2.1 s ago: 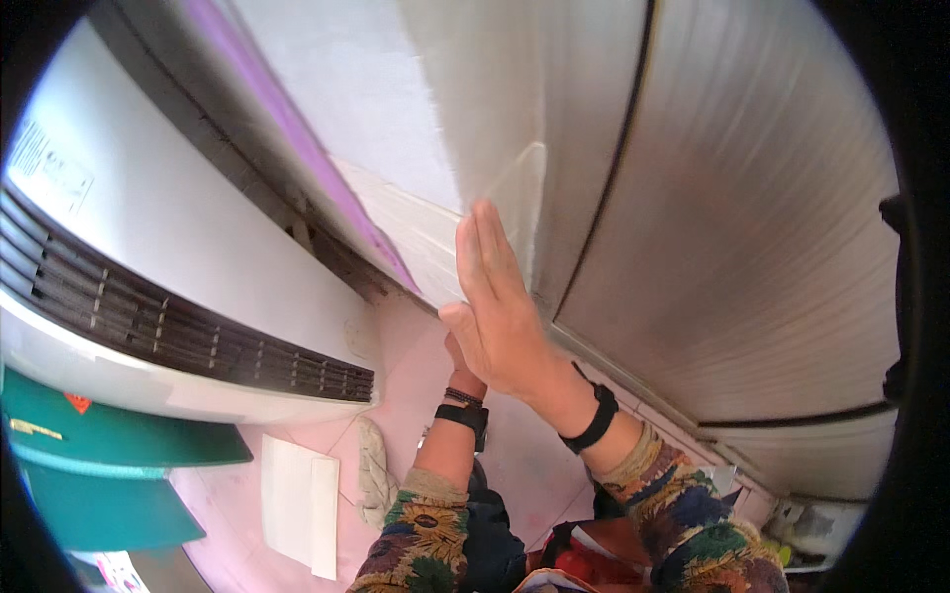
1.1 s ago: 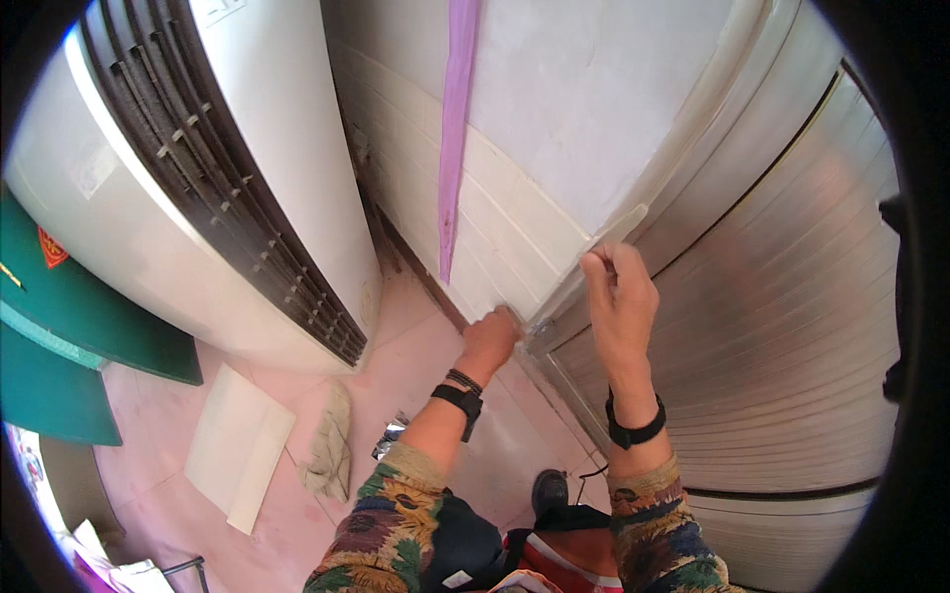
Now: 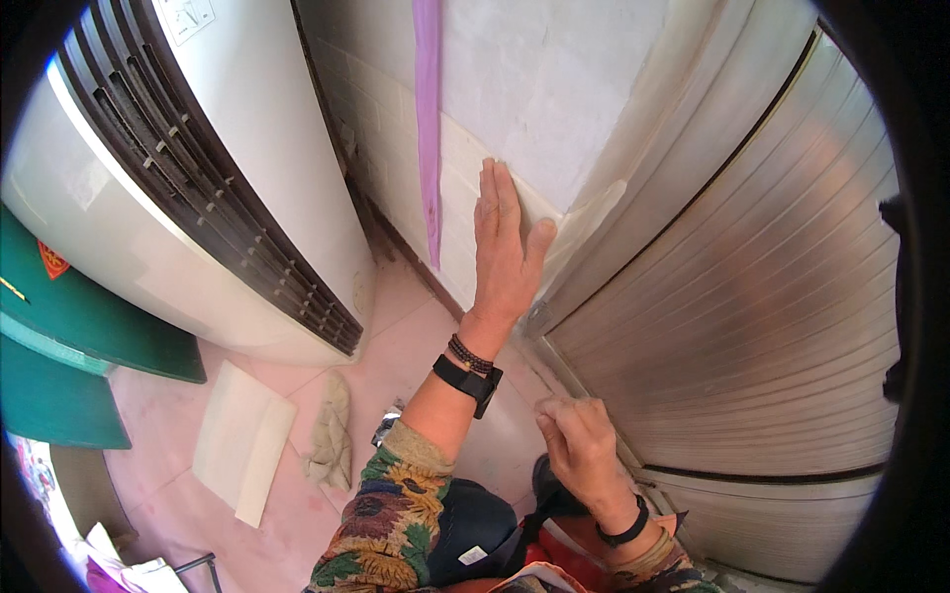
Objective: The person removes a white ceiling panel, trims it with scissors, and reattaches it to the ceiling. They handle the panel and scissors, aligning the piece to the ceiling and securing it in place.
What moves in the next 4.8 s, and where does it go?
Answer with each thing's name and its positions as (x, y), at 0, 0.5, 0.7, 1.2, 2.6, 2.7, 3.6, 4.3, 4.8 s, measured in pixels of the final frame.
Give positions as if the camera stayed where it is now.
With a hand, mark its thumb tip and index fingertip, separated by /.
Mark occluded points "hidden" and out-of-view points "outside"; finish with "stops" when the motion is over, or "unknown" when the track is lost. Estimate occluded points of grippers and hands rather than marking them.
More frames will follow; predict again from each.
left hand: (549, 221)/(496, 164) (546, 276)/(488, 228) (538, 269)/(482, 231) (533, 250)/(473, 210) (481, 270)/(447, 242) (482, 267)/(449, 240) (516, 264)/(467, 225) (490, 273)/(464, 243) (480, 300)/(469, 277)
right hand: (543, 422)/(545, 411) (538, 426)/(542, 414) (540, 436)/(545, 417) (568, 349)/(571, 339) (538, 272)/(557, 239) (536, 283)/(550, 250) (519, 293)/(525, 269) (545, 277)/(537, 242) (536, 284)/(537, 254)

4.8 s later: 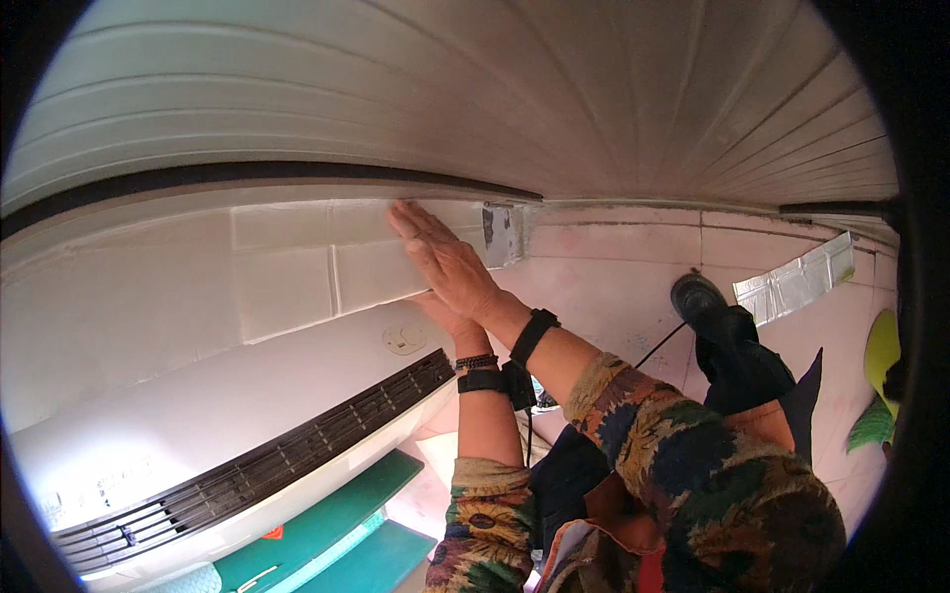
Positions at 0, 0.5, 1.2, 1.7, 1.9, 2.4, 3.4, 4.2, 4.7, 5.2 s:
left hand: (445, 261)/(423, 253) (470, 248)/(452, 247) (470, 261)/(446, 255) (472, 261)/(437, 258) (473, 258)/(431, 250) (470, 259)/(443, 254) (484, 267)/(462, 296) (483, 257)/(478, 273) (493, 269)/(483, 268) (472, 268)/(479, 272)
right hand: (412, 250)/(395, 212) (472, 234)/(468, 209) (471, 225)/(472, 217) (383, 227)/(414, 206) (358, 270)/(381, 213) unknown

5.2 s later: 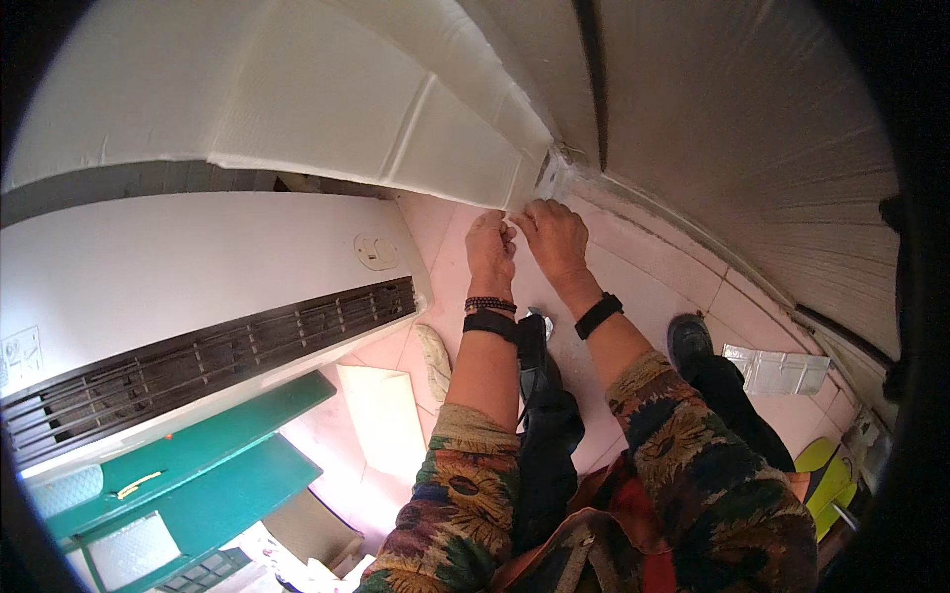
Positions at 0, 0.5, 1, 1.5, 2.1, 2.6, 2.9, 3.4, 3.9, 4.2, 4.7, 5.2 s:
left hand: (496, 206)/(501, 214) (487, 195)/(506, 195) (447, 183)/(462, 186) (441, 178)/(458, 180) (539, 207)/(543, 212) (549, 195)/(563, 210) (549, 219)/(558, 233) (546, 218)/(553, 234) (547, 215)/(535, 217) (545, 227)/(533, 225) (530, 238)/(526, 236) (528, 240)/(525, 239)
right hand: (518, 216)/(532, 219) (531, 211)/(548, 212) (568, 176)/(569, 169) (565, 164)/(556, 152) (508, 190)/(539, 193) (508, 193)/(540, 193) (510, 195)/(542, 194) (506, 202)/(536, 197) (501, 203)/(535, 196) (508, 205)/(526, 193) (559, 218)/(560, 210) (535, 223)/(544, 218)

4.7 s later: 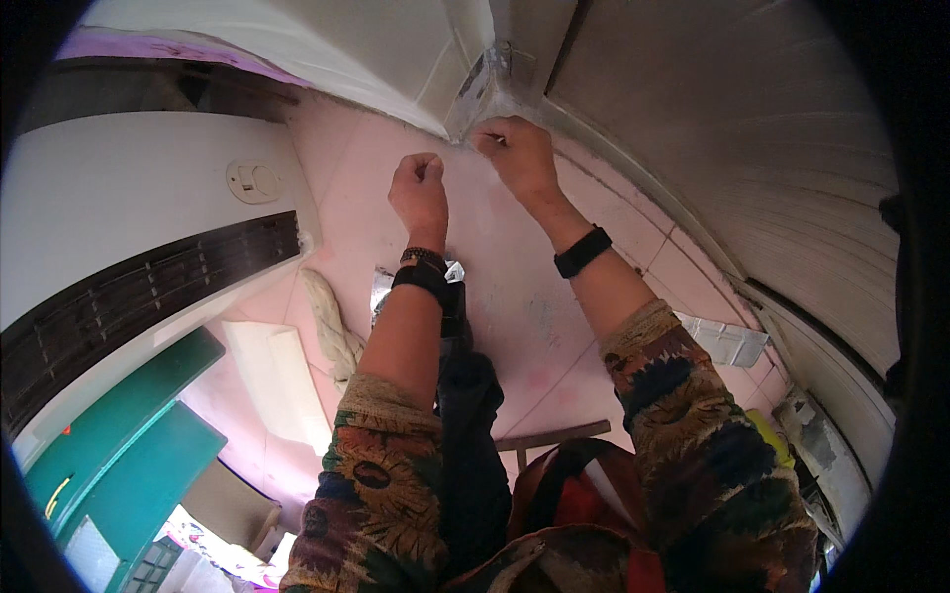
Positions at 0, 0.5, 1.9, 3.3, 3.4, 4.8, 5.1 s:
left hand: (437, 163)/(433, 160) (434, 166)/(430, 166) (440, 154)/(434, 153) (453, 140)/(427, 138) (451, 142)/(426, 138) (405, 371)/(376, 349) (341, 468)/(297, 459)
right hand: (476, 140)/(478, 131) (445, 143)/(457, 138) (452, 140)/(463, 135) (472, 129)/(478, 128) (472, 128)/(480, 129) (483, 330)/(469, 313) (457, 428)/(436, 407)

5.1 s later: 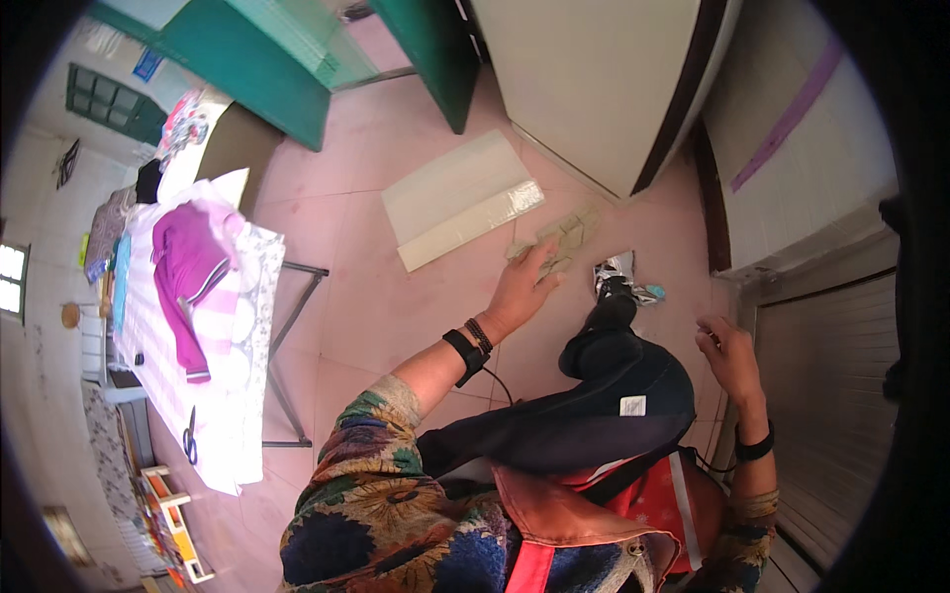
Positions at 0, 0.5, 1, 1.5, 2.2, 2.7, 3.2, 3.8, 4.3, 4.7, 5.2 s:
narrow white foam panel strip with foil backing: (671, 508) (671, 508) (671, 508) (671, 508) (671, 508) (671, 508) (650, 506) (662, 518) (775, 517) (826, 519) (825, 361)
left hand: (558, 278)/(553, 235) (510, 298)/(476, 233) (363, 286)/(333, 244) (617, 342)/(624, 259) (685, 393)/(724, 332) (677, 405)/(726, 365) (687, 410)/(725, 339) (689, 409)/(739, 361) (712, 401)/(762, 363) (798, 428)/(842, 326) (803, 327)/(807, 310)
right hand: (701, 335)/(701, 319) (686, 299)/(689, 276) (738, 339)/(741, 316) (845, 382)/(844, 368) (799, 576)/(813, 558) (662, 490)/(669, 490) (647, 470)/(657, 469) (667, 501)/(670, 498) (773, 530)/(779, 525) unknown

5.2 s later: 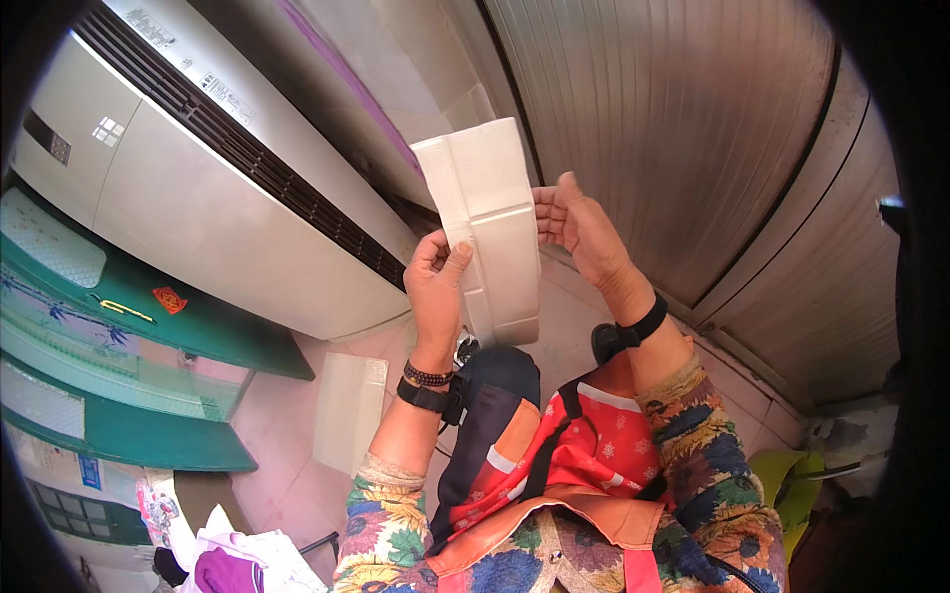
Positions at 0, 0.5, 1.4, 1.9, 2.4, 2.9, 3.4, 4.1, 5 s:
narrow white foam panel strip with foil backing: (487, 237) (511, 235) (564, 261) (582, 267) (581, 275) (532, 261) (503, 254) (470, 286) (510, 247)
left hand: (470, 246)/(467, 234) (476, 253)/(472, 245) (449, 274)/(429, 256) (477, 300)/(458, 270) (481, 313)/(477, 285) (438, 305)/(437, 295) (412, 296)/(410, 289) (420, 315)/(421, 312) (418, 300)/(414, 281)
right hand: (545, 191)/(524, 201) (521, 220)/(520, 211) (525, 246)/(518, 249) (511, 291)/(512, 289) (494, 309)/(495, 306) (522, 248)/(510, 227) (559, 211)/(576, 195) (550, 228)/(558, 218) (536, 216)/(533, 221)

